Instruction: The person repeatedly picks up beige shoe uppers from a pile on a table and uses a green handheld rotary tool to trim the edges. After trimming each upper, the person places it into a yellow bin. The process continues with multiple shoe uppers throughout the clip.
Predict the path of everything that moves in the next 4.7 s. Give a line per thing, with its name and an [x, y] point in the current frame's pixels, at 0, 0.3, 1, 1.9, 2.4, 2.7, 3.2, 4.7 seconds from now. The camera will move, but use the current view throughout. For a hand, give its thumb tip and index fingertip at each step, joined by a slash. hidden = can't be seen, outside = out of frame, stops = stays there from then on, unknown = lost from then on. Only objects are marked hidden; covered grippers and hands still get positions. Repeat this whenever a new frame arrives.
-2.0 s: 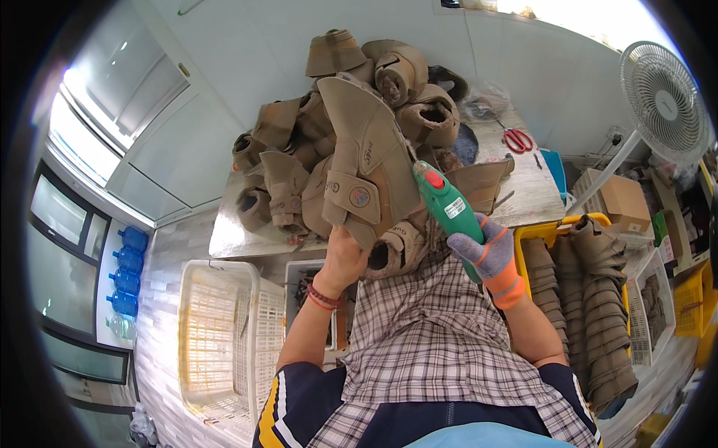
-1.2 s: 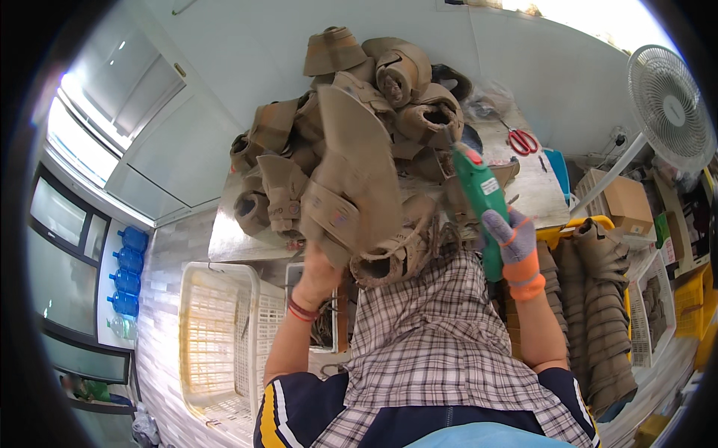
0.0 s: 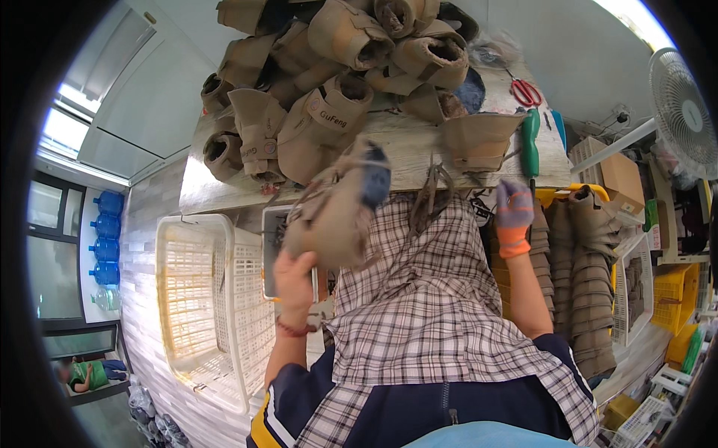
beige shoe upper: [334, 213] [289, 235] [213, 219] hidden hidden hidden hidden hidden
beige shoe upper: [479, 141] [479, 141] [479, 141] [479, 141] [433, 101] [230, 28] [248, 56] [249, 50]
bunch of beige trimmed strips: [427, 196] [427, 196] [301, 208] hidden hidden hidden hidden hidden
left hand: [308, 252]/[307, 231] [254, 278]/[262, 262] [221, 263]/[207, 256] [429, 145]/[426, 114] [409, 163]/[396, 145] [208, 42]/[198, 44] [241, 53]/[234, 45] [500, 261]/[509, 236]
right hand: [498, 189]/[504, 181] [455, 197]/[471, 181] [318, 224]/[304, 203] [503, 172]/[514, 169] [502, 211]/[512, 193] [522, 231]/[527, 221] [562, 311]/[565, 311] [545, 265]/[569, 233]

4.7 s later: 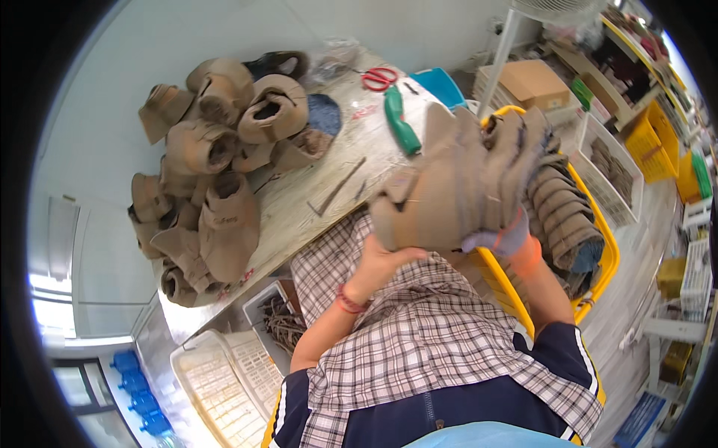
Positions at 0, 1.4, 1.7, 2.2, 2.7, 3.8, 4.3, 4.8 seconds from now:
green handheld trimming tool: [399, 121] [357, 223] [358, 232] [355, 249] [340, 273] [311, 276] [307, 261] [290, 233]
beige shoe upper: [454, 179] [232, 256] [236, 264] [248, 268] [239, 270] [211, 256] [196, 234] [224, 229]
beige shoe upper: [413, 207] [238, 305] [242, 312] [253, 311] [251, 324] [232, 311] [231, 298] [252, 295]
beige shoe upper: [522, 157] [318, 148] stops
beige shoe upper: [494, 174] [281, 243] stops
left hand: [422, 257]/[419, 228] [200, 322]/[201, 300] [204, 328]/[206, 306] [215, 325]/[216, 306] [215, 346]/[215, 318] [269, 341]/[243, 328] [288, 329]/[283, 315] [294, 337]/[285, 322]
right hand: [465, 237]/[475, 187] [377, 247]/[373, 201] [377, 256]/[370, 214] [374, 272]/[362, 230] [362, 300]/[345, 256] [330, 309]/[317, 268] [321, 295]/[320, 260] [305, 259]/[314, 245]

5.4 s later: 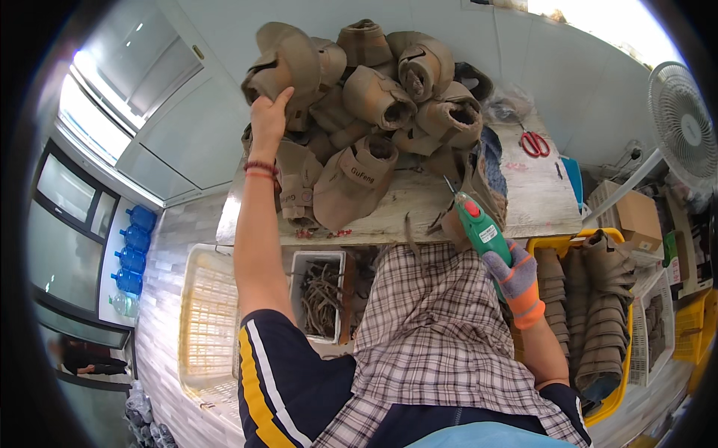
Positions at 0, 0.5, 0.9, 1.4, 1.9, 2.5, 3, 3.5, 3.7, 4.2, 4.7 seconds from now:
green handheld trimming tool: [482, 230] [463, 234] [476, 255] [470, 264] [459, 268] [449, 261] [453, 251] [492, 235] [510, 253] [548, 261] [529, 264]
beige shoe upper: [294, 50] [329, 98] stops
beige shoe upper: [275, 76] [304, 170] [355, 208] [367, 221] [368, 220] [361, 214] [361, 216] [324, 112] [313, 26] [340, 47] [340, 47]
beige shoe upper: [488, 166] [488, 166] [488, 166] [488, 166] [488, 166] [488, 166] [488, 166] [488, 166] [488, 166] [489, 174] [452, 202]
beige shoe upper: [471, 196] [471, 196] [471, 196] [471, 196] [471, 196] [471, 196] [471, 196] [471, 196] [471, 196] [476, 211] [418, 206]
left hand: [291, 93]/[282, 106] [242, 169]/[255, 156] [301, 203]/[315, 192] [317, 219]/[330, 209] [321, 236]/[332, 212] [375, 267]/[372, 244] [382, 280]/[396, 267] [324, 173]/[299, 147] [323, 60]/[305, 41] [467, 232]/[458, 221] [373, 176]/[390, 177]
right hand: [485, 255]/[488, 247] [460, 267]/[482, 230] [474, 279]/[498, 244] [468, 291]/[489, 252] [457, 301]/[475, 259] [447, 296]/[459, 259] [455, 280]/[457, 262] [496, 258]/[493, 258] [513, 271]/[511, 272] [550, 274]/[542, 280] [520, 286]/[538, 265]

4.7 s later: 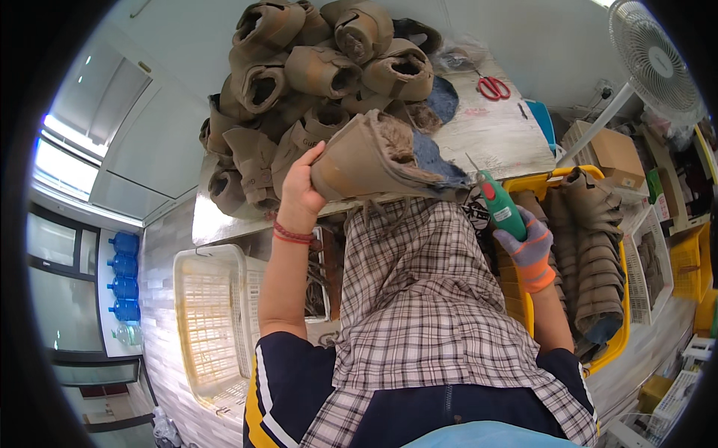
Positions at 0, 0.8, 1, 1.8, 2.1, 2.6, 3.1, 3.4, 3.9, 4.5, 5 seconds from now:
green handheld trimming tool: [501, 207] [465, 219] [461, 219] [434, 227] [427, 211] [429, 209] [439, 196] [448, 188] [509, 173] [556, 194] [503, 193]
beige shoe upper: [406, 155] [382, 168] [383, 167] [350, 147] [344, 144] [355, 136] [346, 104] [359, 98] [431, 126] [486, 115] [479, 132]
beige shoe upper: [357, 162] [335, 185] [336, 184] [309, 199] [310, 198] [331, 189] [333, 173] [346, 176] [397, 182] [467, 122] [352, 114]
left hand: [321, 144]/[338, 142] [302, 168]/[318, 165] [302, 171]/[319, 166] [282, 207]/[295, 183] [297, 225]/[298, 197] [332, 230]/[324, 204] [360, 235]/[357, 219] [361, 247]/[369, 231] [378, 251]/[390, 236] [456, 149]/[459, 143] [284, 114]/[309, 102]
right hand: [495, 232]/[512, 208] [466, 247]/[486, 212] [462, 249]/[482, 212] [434, 261]/[445, 222] [429, 246]/[435, 220] [434, 241]/[438, 213] [440, 228]/[448, 204] [450, 218]/[453, 205] [511, 190]/[506, 193] [554, 206]/[549, 214] [493, 222]/[515, 193]

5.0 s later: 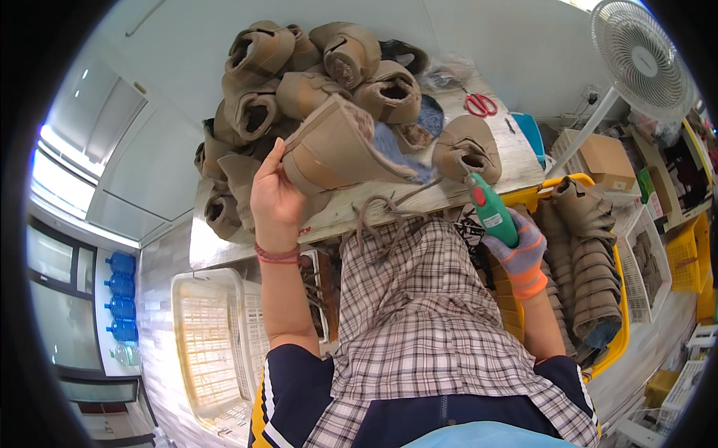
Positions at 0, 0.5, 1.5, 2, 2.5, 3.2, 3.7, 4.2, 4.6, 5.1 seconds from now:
green handheld trimming tool: [492, 211] [452, 235] [425, 242] [413, 230] [423, 213] [464, 193] [521, 151] [519, 158] stops
beige shoe upper: [342, 149] [338, 179] [343, 194] [338, 194] [339, 178] [353, 197] [474, 72] [474, 111] [465, 113] [465, 113]
left hand: [279, 142]/[302, 130] [276, 177]/[295, 169] [297, 212]/[308, 189] [329, 241]/[317, 208] [349, 252]/[356, 235] [349, 269]/[355, 258] [465, 122]/[468, 108] [449, 123]/[454, 108] [429, 131]/[430, 116] [411, 175]/[414, 164]
right hand: [483, 239]/[504, 210] [456, 259]/[478, 224] [431, 271]/[444, 229] [424, 258]/[429, 229] [431, 239]/[436, 225] [468, 213]/[466, 214] [511, 160]/[526, 157] [578, 220]/[583, 222] [586, 228]/[585, 232] [581, 212]/[587, 225]

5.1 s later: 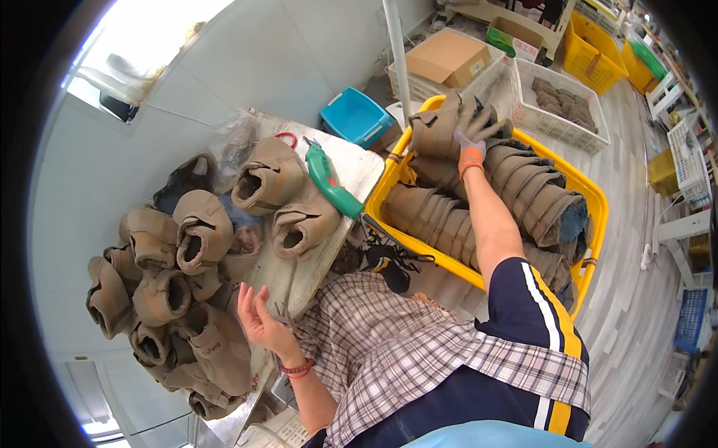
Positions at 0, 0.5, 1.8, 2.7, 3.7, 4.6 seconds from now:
green handheld trimming tool: [330, 183] [330, 183] [338, 153] [328, 330] [322, 355] [287, 369]
stack of nested beige shoe uppers: [453, 127] [439, 141] [257, 362] [282, 376] [281, 369] [249, 379]
left hand: [258, 299]/[253, 287] [396, 249]/[374, 217] [261, 414]/[256, 398] [260, 420]/[259, 405] [267, 419]/[266, 399] [321, 405]/[305, 399]
right hand: [457, 134]/[474, 136] [475, 170]/[471, 154] [348, 153]/[356, 152] [371, 307]/[348, 285] [365, 339]/[341, 316] [326, 368]/[317, 334]

